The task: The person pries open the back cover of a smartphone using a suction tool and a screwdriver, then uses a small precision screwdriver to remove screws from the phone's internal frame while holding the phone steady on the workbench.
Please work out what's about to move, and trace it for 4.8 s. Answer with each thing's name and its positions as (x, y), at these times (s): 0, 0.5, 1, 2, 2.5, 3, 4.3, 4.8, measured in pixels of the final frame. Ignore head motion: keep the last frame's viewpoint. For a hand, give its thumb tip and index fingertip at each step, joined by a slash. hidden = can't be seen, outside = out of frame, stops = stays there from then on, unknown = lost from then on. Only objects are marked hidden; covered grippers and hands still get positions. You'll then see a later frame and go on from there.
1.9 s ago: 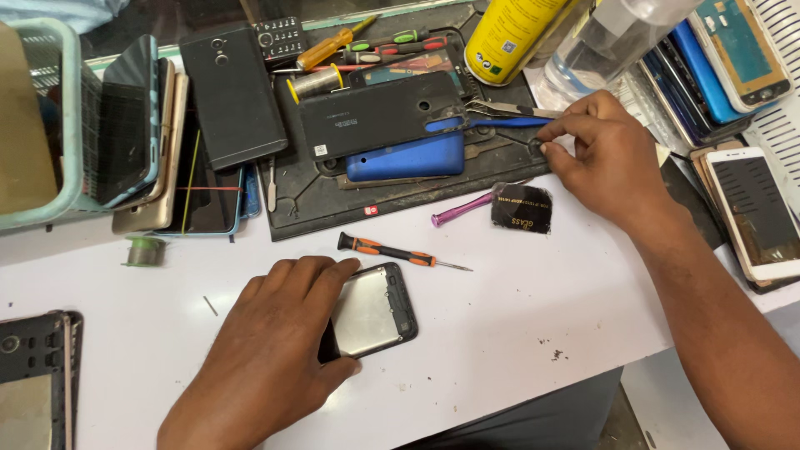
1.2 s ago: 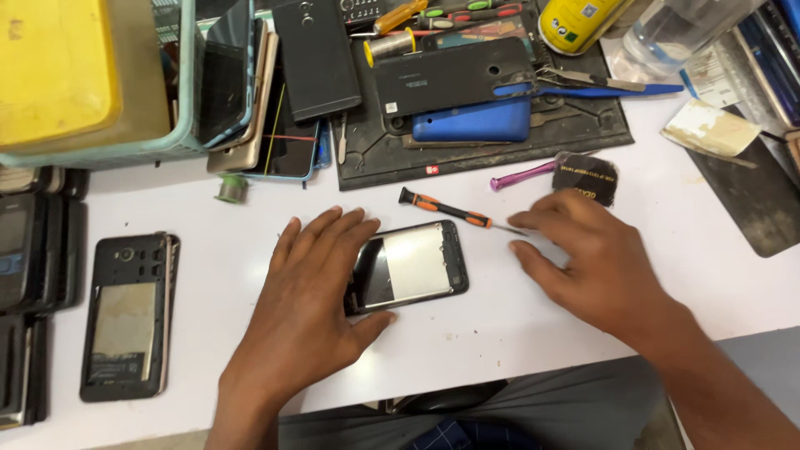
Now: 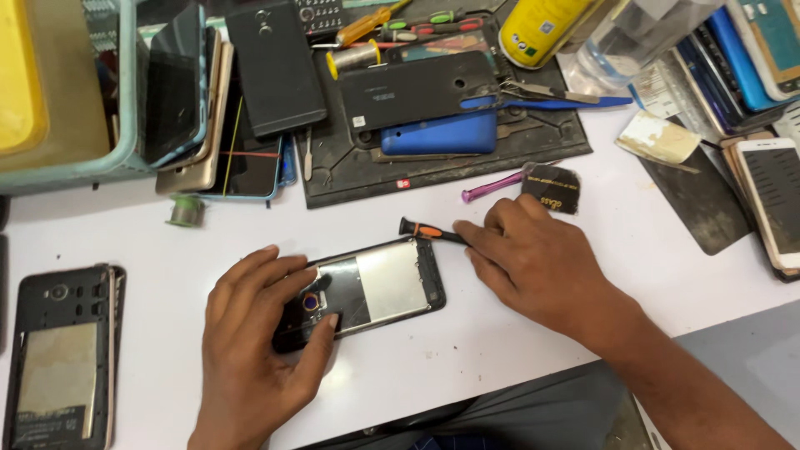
opened black smartphone with silver plate: (359, 291) (361, 286) (374, 281) (378, 280) (378, 317) (374, 296) (394, 260) (395, 260)
purple precision screwdriver: (509, 181) (486, 186) (496, 237) (468, 249) (437, 308) (504, 236) (490, 235) (488, 235)
left hand: (329, 319)/(310, 275) (329, 317)/(312, 269) (345, 323)/(319, 258) (325, 337)/(316, 252) (352, 344)/(316, 248) (398, 351)/(334, 252) (386, 324)/(331, 217) (387, 325)/(331, 215)
right hand: (473, 258)/(460, 228) (489, 192)/(479, 178) (517, 220)/(541, 202) (480, 237)/(497, 207) (445, 287)/(481, 251) (499, 219)/(523, 211) (496, 224)/(529, 194) (497, 225)/(529, 192)

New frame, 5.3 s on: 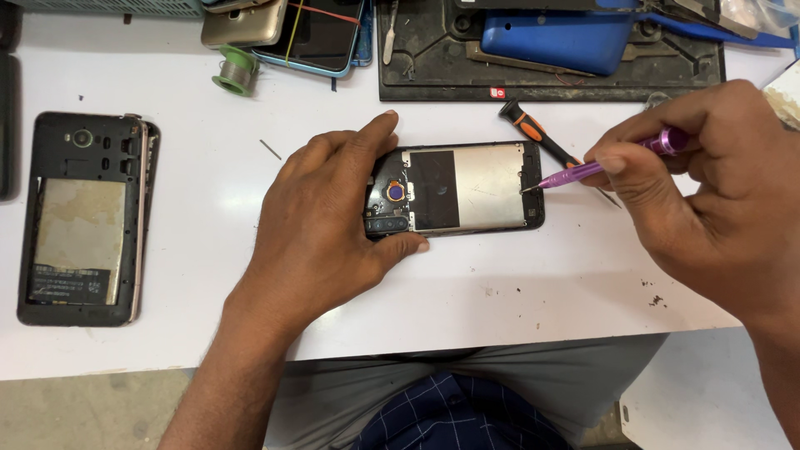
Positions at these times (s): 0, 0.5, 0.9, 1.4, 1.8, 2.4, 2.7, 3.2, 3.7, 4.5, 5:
purple precision screwdriver: (602, 164) (584, 162) (579, 161) (573, 169) (577, 161) (586, 155) (599, 154) (555, 116) (485, 74) (482, 61) (487, 68)
left hand: (427, 257)/(389, 122) (425, 255)/(388, 120) (437, 239)/(432, 126) (561, 196)/(545, 182) (560, 180)/(568, 158) (575, 203)/(547, 162) (560, 189)/(560, 169) (555, 156)/(549, 141) (499, 110)/(487, 105) (499, 114)/(492, 97) (492, 123)/(488, 107)
right hand: (599, 157)/(644, 126) (598, 167)/(628, 154) (574, 183)/(613, 130) (564, 188)/(609, 145) (564, 201)/(564, 138) (576, 168)/(590, 128) (613, 174)/(592, 117) (567, 175)/(581, 152) (516, 201)/(520, 190) (531, 198)/(527, 182) (530, 210)/(525, 192)

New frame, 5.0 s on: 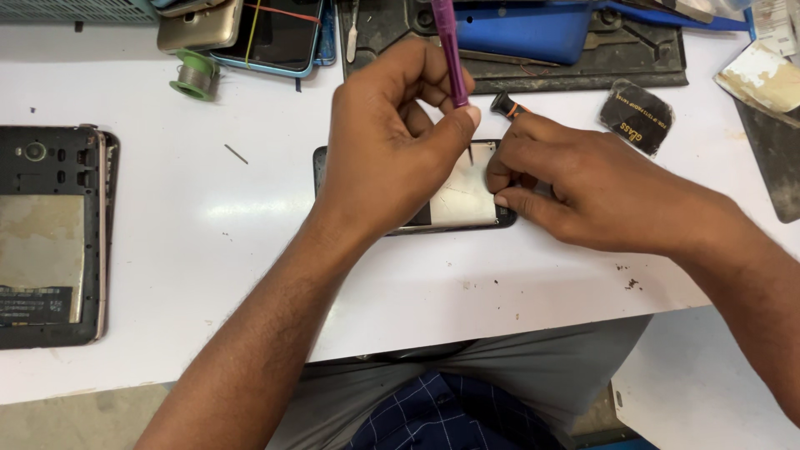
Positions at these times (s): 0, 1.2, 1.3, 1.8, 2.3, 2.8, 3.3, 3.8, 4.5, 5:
purple precision screwdriver: (454, 63) (605, 164) (598, 169) (600, 167) (597, 140) (493, 83) (462, 77) (443, 82) (463, 77) (516, 102)
left hand: (463, 117)/(458, 102) (476, 167)/(492, 127) (472, 169)/(489, 129) (475, 173)/(493, 142) (499, 192)/(521, 137) (515, 105)/(501, 117) (480, 77)/(473, 96) (462, 87)/(457, 101) (480, 95)/(485, 76) (530, 131)/(523, 107)
right hand: (508, 203)/(502, 185) (534, 190)/(533, 177) (531, 196)/(529, 181) (529, 194)/(527, 178) (533, 178)/(528, 168) (536, 169)/(527, 127) (536, 190)/(526, 170) (597, 122)/(607, 136) (703, 15)/(698, 18) (507, 148)/(502, 81)

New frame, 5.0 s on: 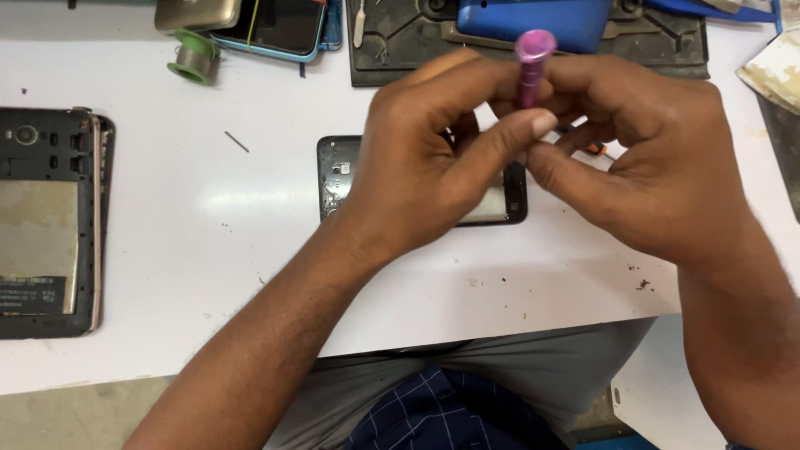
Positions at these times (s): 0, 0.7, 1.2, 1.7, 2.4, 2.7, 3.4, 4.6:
purple precision screwdriver: (529, 94) (551, 109) (553, 110) (572, 102) (561, 124) (542, 149) (558, 117) (565, 108)
left hand: (542, 124)/(536, 99) (557, 137)/(551, 114) (557, 140)/(555, 111) (550, 146)/(558, 112) (538, 151)/(563, 111) (553, 179)/(517, 151) (543, 157)/(535, 134) (541, 155)/(514, 137)
right hand: (518, 141)/(516, 70) (524, 147)/(533, 107) (526, 147)/(536, 111) (643, 92)/(654, 48) (580, 105)/(575, 96) (581, 160)/(569, 148) (528, 168)/(542, 95) (539, 146)/(567, 88)

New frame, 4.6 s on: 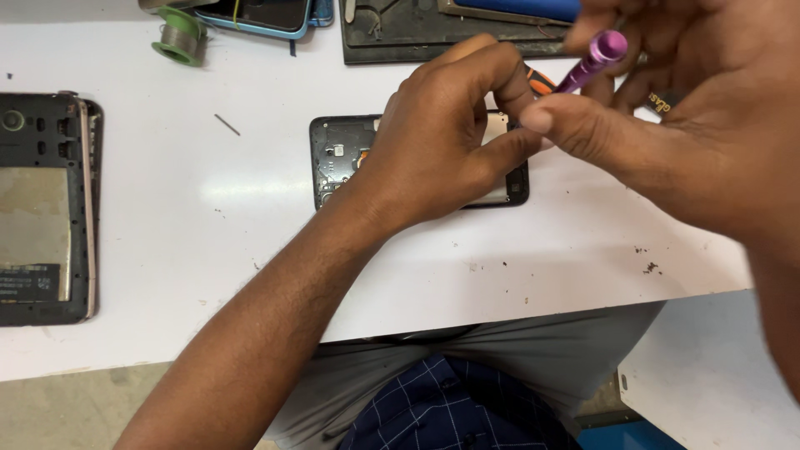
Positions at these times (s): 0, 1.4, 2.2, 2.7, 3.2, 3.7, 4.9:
purple precision screwdriver: (569, 84) (521, 42) (496, 29) (502, 25) (494, 25) (499, 27) (560, 51)
left hand: (544, 135)/(516, 117) (517, 79)/(521, 66) (494, 57)/(488, 70) (509, 47)/(507, 59) (498, 57)/(496, 63) (503, 59)/(508, 49) (529, 97)/(537, 71)
right hand: (541, 125)/(570, 62) (540, 121)/(533, 97) (512, 144)/(535, 124) (578, 113)/(589, 95) outside/(747, 22) outside (578, 49)/(582, 41)

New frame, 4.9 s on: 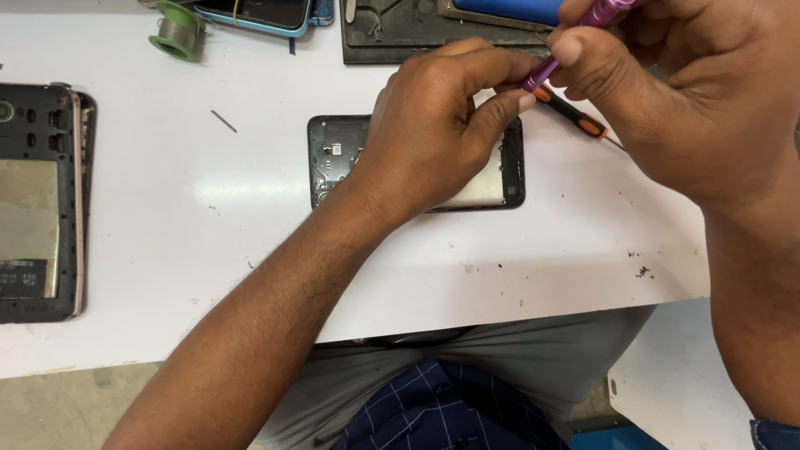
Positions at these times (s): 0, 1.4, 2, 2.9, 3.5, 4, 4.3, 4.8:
purple precision screwdriver: (556, 58) (554, 66) (559, 51) (553, 56) (559, 51) (560, 51) (537, 77) (516, 36)
left hand: (525, 102)/(533, 76) (550, 101)/(536, 86) (524, 108)/(525, 60) (541, 106)/(502, 93) (541, 100)/(503, 89) (535, 102)/(526, 80) (524, 108)/(520, 78) (527, 68)/(512, 61)
right hand: (574, 55)/(578, 48) (541, 81)/(551, 68) (515, 89)/(539, 47) (507, 100)/(536, 50) (511, 96)/(536, 40) (510, 94)/(530, 41) (526, 68)/(531, 48) (583, 23)/(602, 65)

